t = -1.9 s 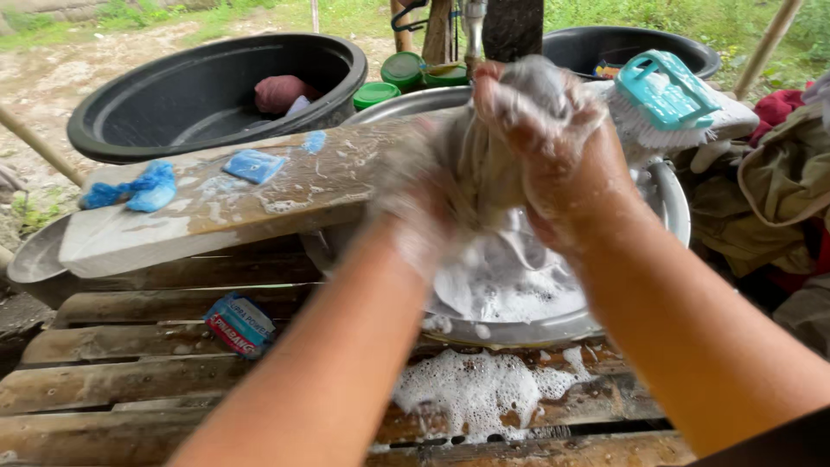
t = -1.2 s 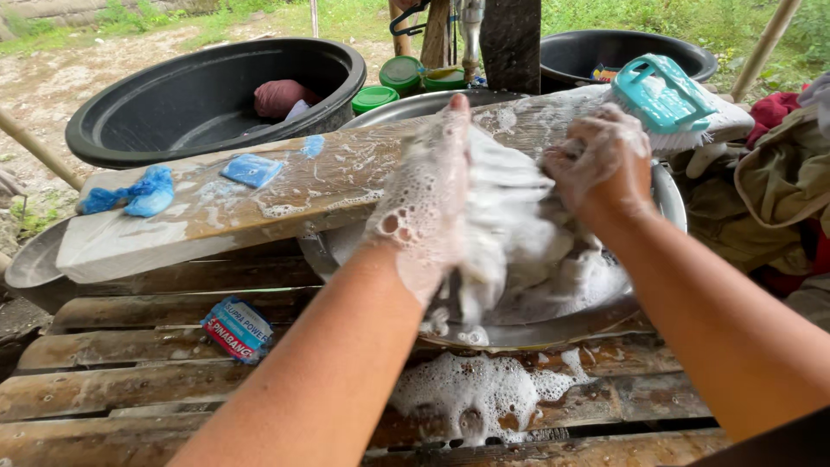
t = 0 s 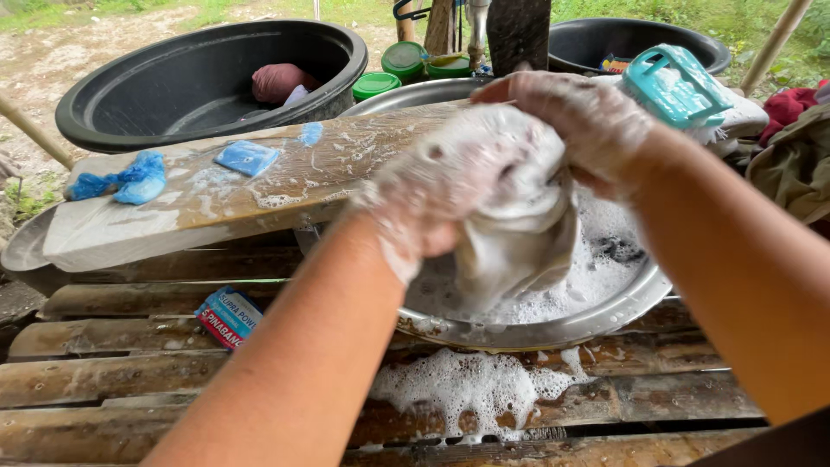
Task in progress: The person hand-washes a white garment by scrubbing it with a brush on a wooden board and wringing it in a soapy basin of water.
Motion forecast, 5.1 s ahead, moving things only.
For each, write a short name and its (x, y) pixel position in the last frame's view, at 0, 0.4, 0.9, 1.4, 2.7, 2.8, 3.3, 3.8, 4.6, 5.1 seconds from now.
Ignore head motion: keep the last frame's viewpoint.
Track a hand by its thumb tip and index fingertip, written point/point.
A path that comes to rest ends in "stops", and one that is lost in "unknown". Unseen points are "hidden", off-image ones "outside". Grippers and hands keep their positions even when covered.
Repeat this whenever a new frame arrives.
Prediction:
white garment: (516, 214) (521, 179) (493, 255) (532, 127) (462, 176) (489, 176) (491, 201) (509, 216) (460, 211) (492, 233)
left hand: (486, 116)/(513, 130) (495, 128)/(505, 135) (553, 187)/(542, 170) (487, 126)/(499, 158) (379, 38)/(422, 44) (442, 88)/(476, 95) (503, 110)/(554, 143) (501, 124)/(516, 129) (506, 125)/(536, 166) (454, 122)/(504, 156)
right hand: (497, 87)/(470, 109) (466, 75)/(475, 95) (478, 116)/(495, 156) (533, 14)/(517, 12) (492, 178)/(497, 173) (478, 104)/(478, 89) (522, 105)/(501, 121) (505, 86)/(506, 82) (460, 140)/(460, 140) (498, 101)/(495, 113)

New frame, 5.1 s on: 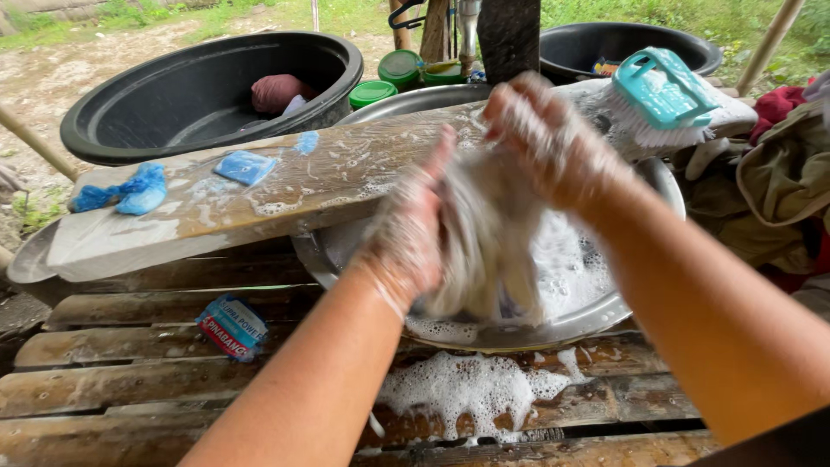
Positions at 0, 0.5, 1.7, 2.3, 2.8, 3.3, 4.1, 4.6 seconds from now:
white garment: (486, 233) (488, 207) (438, 172) (433, 178) (469, 212) (461, 200) (483, 195) (460, 195)
left hand: (445, 125)/(497, 158) (441, 131)/(489, 137) (400, 27)/(470, 58) (354, 85)/(395, 84) (483, 156)/(514, 158) (393, 75)/(444, 80) (431, 107)/(437, 127) (397, 74)/(415, 84)
right hand: (489, 104)/(488, 116) (478, 81)/(498, 113) (490, 171)/(478, 170) (509, 154)/(500, 144) (506, 110)/(492, 130) (457, 127)/(464, 127) (538, 128)/(560, 152) (436, 134)/(452, 140)

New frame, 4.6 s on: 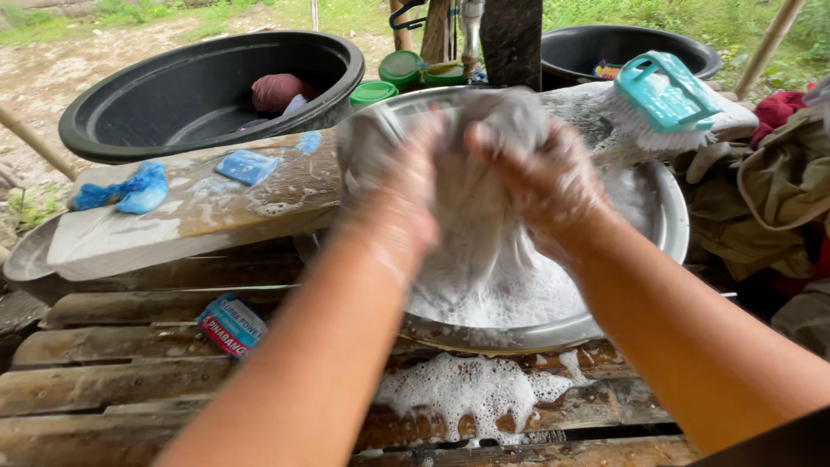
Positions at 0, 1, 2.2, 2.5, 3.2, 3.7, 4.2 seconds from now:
white garment: (467, 195) (487, 179) (535, 156) (448, 182) (489, 204) (492, 216) (530, 186)
left hand: (406, 73)/(424, 83) (479, 87)/(488, 99) (510, 172)/(518, 171) (470, 111)/(513, 128) (438, 70)/(473, 101) (492, 122)/(530, 146) (586, 244)/(549, 242)
right hand: (445, 133)/(460, 140) (483, 156)/(487, 156) (465, 98)/(459, 101) (421, 159)/(422, 149) (478, 118)/(467, 120) (448, 111)/(487, 92) outside/(473, 15)

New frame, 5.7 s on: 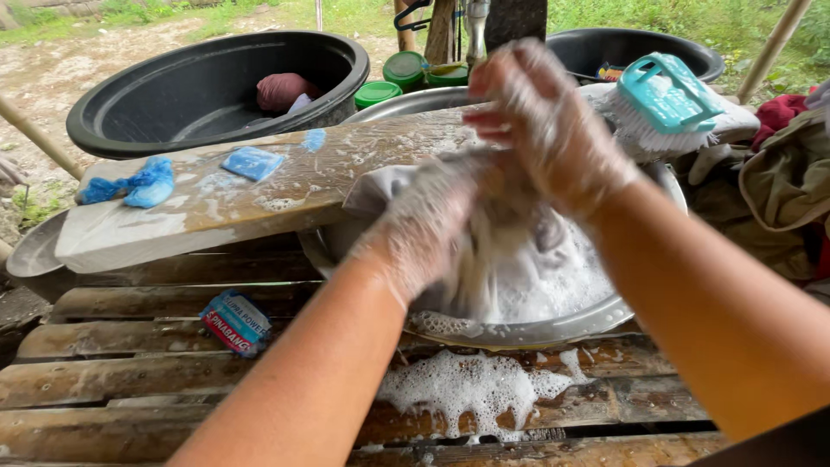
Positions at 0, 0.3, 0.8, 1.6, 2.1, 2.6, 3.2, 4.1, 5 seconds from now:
white garment: (486, 227) (469, 169) (490, 217) (505, 157) (507, 256) (487, 182) (499, 210) (508, 233) (471, 260)
left hand: (492, 156)/(498, 163) (432, 107)/(460, 111) (483, 132)/(506, 149) (413, 88)/(452, 102) (482, 131)/(519, 143) (473, 122)/(521, 135) (542, 224)/(482, 196) (505, 145)/(535, 160) (499, 129)/(507, 145)
right hand: (507, 79)/(488, 85) (483, 99)/(483, 90) (495, 119)/(488, 122) (574, 43)/(581, 76) (481, 110)/(485, 165) (476, 110)/(496, 93) (537, 116)/(538, 149) (473, 100)/(489, 142) (453, 195)/(453, 158)

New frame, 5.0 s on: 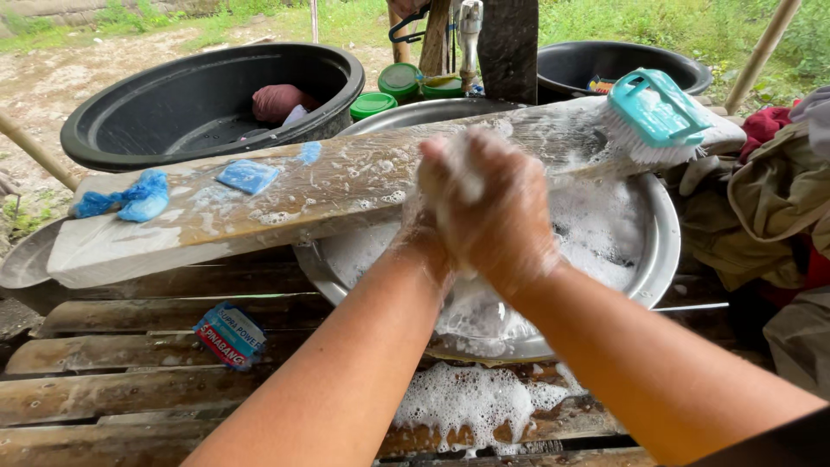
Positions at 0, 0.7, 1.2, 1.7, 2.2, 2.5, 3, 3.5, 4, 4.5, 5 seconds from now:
white garment: (464, 266) (517, 191) (430, 191) (479, 223) (453, 179) (419, 171) (489, 223) (436, 174) (480, 201) (465, 200) (439, 211)
left hand: (490, 136)/(499, 152) (563, 187)/(552, 184) (457, 120)/(489, 146) (466, 87)/(489, 141) (397, 73)/(434, 79) (482, 147)/(502, 159) (471, 130)/(479, 153) (445, 88)/(453, 109) (532, 171)/(498, 208) (482, 153)/(487, 176) (484, 147)/(512, 166)
right hand: (445, 201)/(446, 164) (466, 19)/(462, 22) (401, 168)/(414, 155) (476, 131)/(486, 113) (468, 162)/(466, 146) (395, 179)/(405, 166) (511, 140)/(521, 155) (464, 149)/(467, 136) (446, 149)/(457, 136) (478, 136)/(482, 134) (425, 178)/(416, 156)

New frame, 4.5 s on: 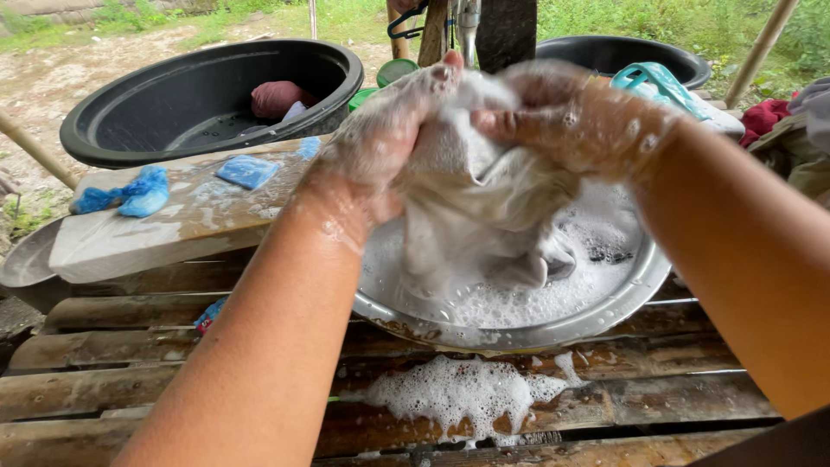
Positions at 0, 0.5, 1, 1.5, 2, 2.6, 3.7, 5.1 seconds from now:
white garment: (473, 195) (447, 206) (538, 214) (464, 162) (474, 229) (441, 178) (466, 194) (462, 189)
left hand: (491, 147)/(495, 171) (493, 143)/(519, 162) (489, 138)/(514, 157) (436, 97)/(464, 103) (485, 120)/(530, 155) (400, 51)/(449, 65) (402, 104)/(433, 129) (427, 119)/(485, 117)
right hand: (488, 130)/(491, 129) (434, 171)/(425, 151) (512, 7)/(509, 46) (464, 118)/(462, 134) (467, 132)/(479, 166) (486, 191)/(480, 207) (457, 172)/(476, 184) (432, 145)/(451, 121)

